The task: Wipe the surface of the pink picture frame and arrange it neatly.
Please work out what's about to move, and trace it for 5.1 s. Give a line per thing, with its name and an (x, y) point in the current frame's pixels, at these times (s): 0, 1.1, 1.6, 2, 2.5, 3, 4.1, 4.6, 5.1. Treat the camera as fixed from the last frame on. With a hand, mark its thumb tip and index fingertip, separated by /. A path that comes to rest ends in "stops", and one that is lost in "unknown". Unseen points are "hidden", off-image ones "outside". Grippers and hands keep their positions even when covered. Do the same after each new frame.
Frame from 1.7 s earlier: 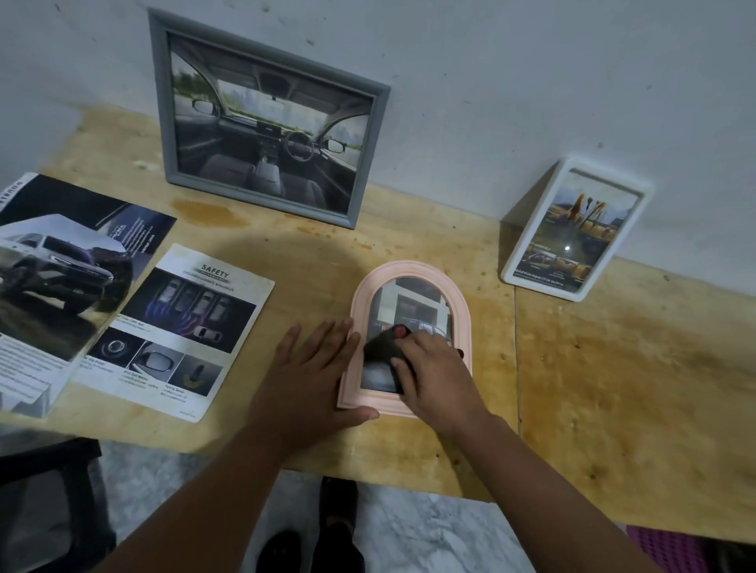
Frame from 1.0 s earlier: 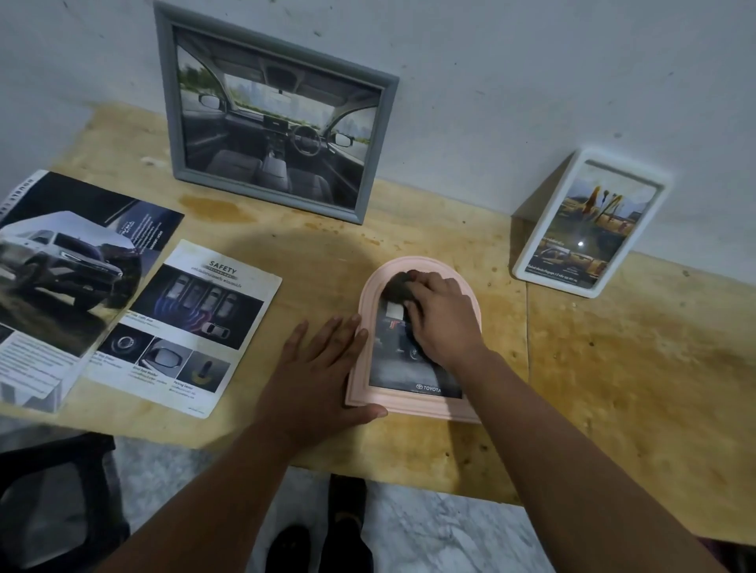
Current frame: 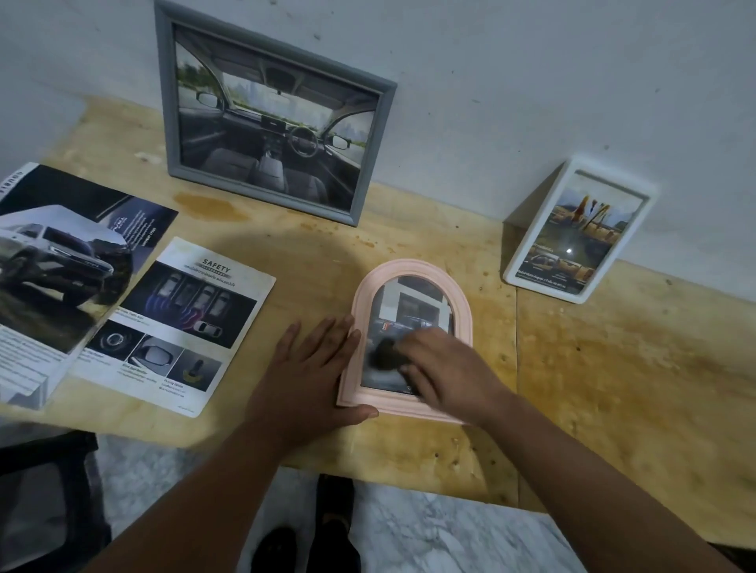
black and red wiping cloth: (389, 354) (430, 383) (431, 373) (383, 373) (381, 356) (377, 373) (445, 356) (573, 406) (581, 411)
left hand: (373, 410)/(353, 333) (374, 410)/(353, 333) (374, 410)/(353, 333) (373, 409)/(354, 333) (375, 410)/(355, 334) (373, 410)/(353, 335) (374, 406)/(352, 331) (378, 413)/(354, 331) (405, 320)/(364, 310)
right hand: (408, 365)/(396, 347) (440, 383)/(433, 380) (435, 387)/(443, 375) (391, 374)/(383, 372) (386, 362)/(378, 352) (385, 381)/(376, 372) (456, 370)/(445, 352) (558, 379)/(604, 393) (456, 339)/(455, 344)

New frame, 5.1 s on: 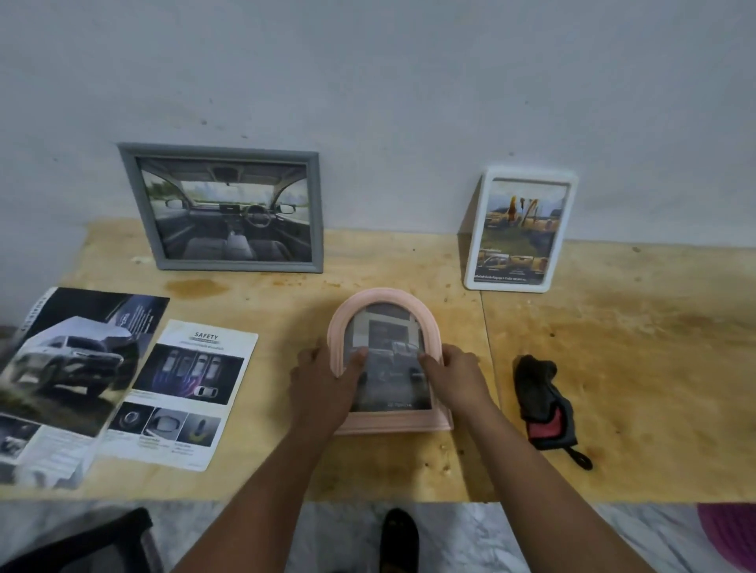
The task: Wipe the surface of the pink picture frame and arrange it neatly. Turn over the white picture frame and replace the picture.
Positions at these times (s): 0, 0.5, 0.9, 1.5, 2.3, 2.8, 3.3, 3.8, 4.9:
pink arched picture frame: (387, 362) (392, 275) (398, 213) (393, 207) stops
white picture frame: (520, 230) (520, 230) (520, 230) (520, 230) (517, 229) (506, 256) (394, 345) (364, 377) (366, 378)
brown frame backing board: hidden hidden hidden hidden hidden hidden (397, 340) (364, 378) (364, 377)
Double Cab truck picture: (520, 232) (520, 232) (520, 232) (520, 232) (518, 229) (508, 256) hidden hidden hidden
left hand: (363, 345)/(336, 344) (371, 239)/(355, 253) (384, 217)/(339, 192) (376, 225)/(333, 197) (500, 243)/(477, 221) (476, 263)/(475, 247) (388, 379)/(404, 354) (359, 441)/(374, 407) (346, 428)/(306, 356)
right hand: (417, 351)/(428, 356) (430, 267)/(434, 264) (427, 223)/(437, 215) (422, 236)/(435, 208) (559, 224)/(562, 217) (565, 238)/(534, 247) (519, 295)/(491, 299) (416, 374)/(422, 339) (407, 341)/(421, 343)

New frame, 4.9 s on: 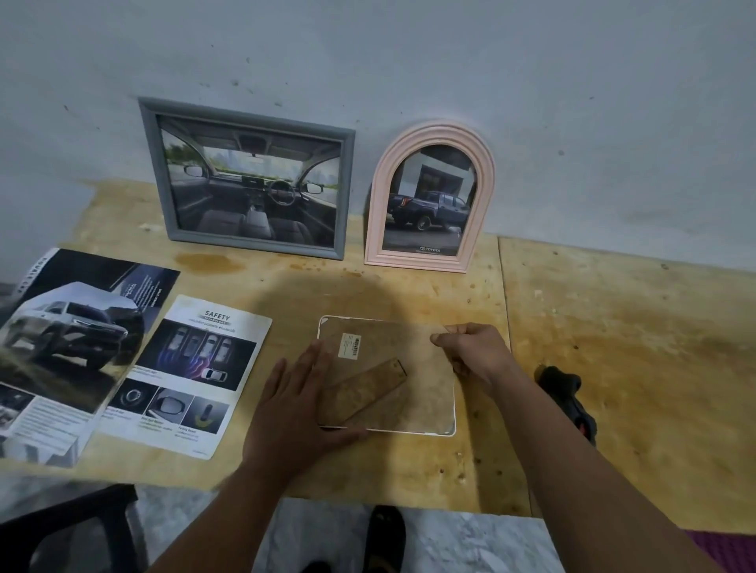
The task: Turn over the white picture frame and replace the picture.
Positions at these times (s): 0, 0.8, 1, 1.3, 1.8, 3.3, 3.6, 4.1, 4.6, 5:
brown frame backing board: (386, 376) (397, 374) (417, 375) (510, 341) (555, 319) stops
right hand: (431, 341)/(444, 344) (454, 341)/(460, 357) (470, 341)/(474, 355) (579, 314)/(573, 320) (625, 302)/(640, 277) (425, 360)/(444, 333) (424, 362)/(438, 339) (426, 362)/(444, 335) (428, 361)/(441, 339) (442, 350)/(454, 320)

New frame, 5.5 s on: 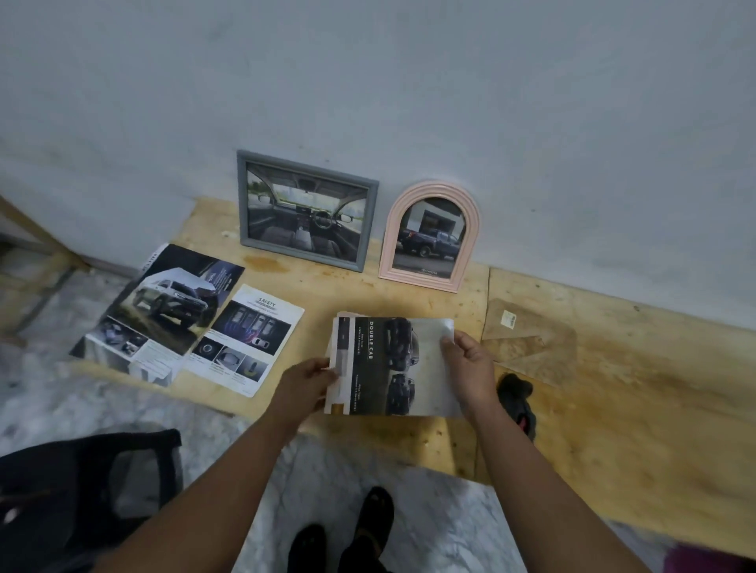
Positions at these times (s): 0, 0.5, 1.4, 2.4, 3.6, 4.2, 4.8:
Double Cab truck picture: (392, 365) (323, 375) (149, 326) (139, 315) (149, 321) stops
Safety car brochure picture: (244, 339) (244, 339) (244, 339) (254, 333) (378, 360) stops
left hand: (336, 370)/(339, 365) (260, 407)/(259, 412) (118, 358)/(98, 359) (171, 344)/(168, 347) (340, 367)/(333, 352) (346, 373)/(334, 348) (343, 375)/(335, 343)
right hand: (447, 341)/(436, 336) (375, 324)/(366, 319) (181, 297)/(182, 287) (257, 330)/(272, 309) (415, 373)/(427, 357) (408, 381)/(422, 360) (414, 391)/(424, 362)

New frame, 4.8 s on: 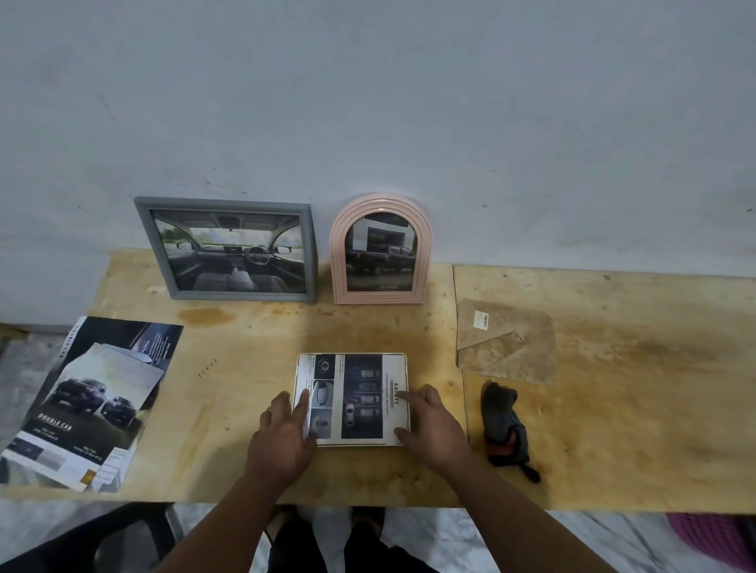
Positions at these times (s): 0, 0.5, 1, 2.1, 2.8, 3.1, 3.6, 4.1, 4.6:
brown frame backing board: (506, 340) (506, 340) (506, 341) (414, 372) (354, 397) stops
left hand: (316, 428)/(302, 391) (312, 423)/(291, 389) (311, 422)/(297, 394) (301, 426)/(302, 402) (309, 431)/(301, 400) (306, 432)/(298, 402) (324, 440)/(317, 375) (300, 437)/(315, 378) (304, 432)/(314, 375)
right hand: (395, 427)/(401, 390) (490, 344)/(501, 332) (489, 351)/(550, 347) (463, 370)/(469, 347) (387, 402)/(407, 371) (384, 405)/(412, 370) (383, 402)/(396, 357) (397, 427)/(396, 359) (397, 426)/(397, 360)

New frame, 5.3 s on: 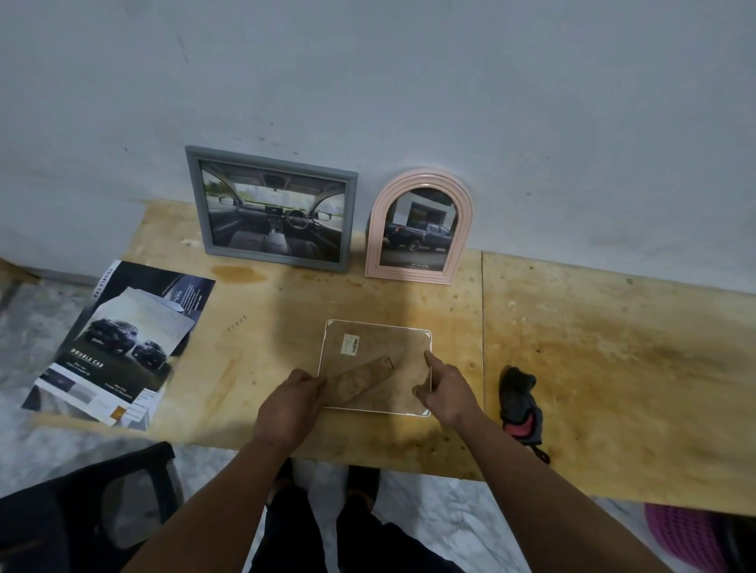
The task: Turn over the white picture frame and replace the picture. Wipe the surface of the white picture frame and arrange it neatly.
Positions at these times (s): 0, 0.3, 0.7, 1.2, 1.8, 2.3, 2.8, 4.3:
black and red wiping cloth: (520, 409) (520, 409) (520, 409) (520, 409) (520, 409) (518, 399) (499, 391) (357, 391)
white picture frame: (374, 367) (376, 369) (374, 369) (374, 370) (396, 353) (384, 338) (388, 360) (382, 361)
brown frame backing board: (374, 367) (376, 369) (374, 369) (374, 370) (397, 343) hidden hidden hidden
Safety car brochure picture: hidden hidden hidden hidden hidden (384, 338) (388, 360) (382, 359)
left hand: (322, 397)/(321, 383) (321, 406)/(321, 392) (322, 405)/(323, 396) (321, 454)/(314, 416) (350, 369)/(350, 355) (344, 357)/(350, 360) (359, 393)/(358, 387) (370, 418)/(342, 356)
right hand: (411, 391)/(426, 351) (417, 391)/(427, 349) (421, 389)/(427, 348) (416, 388)/(427, 349) (478, 345)/(458, 349) (507, 404)/(520, 402) (495, 378)/(477, 379) (363, 402)/(355, 387)

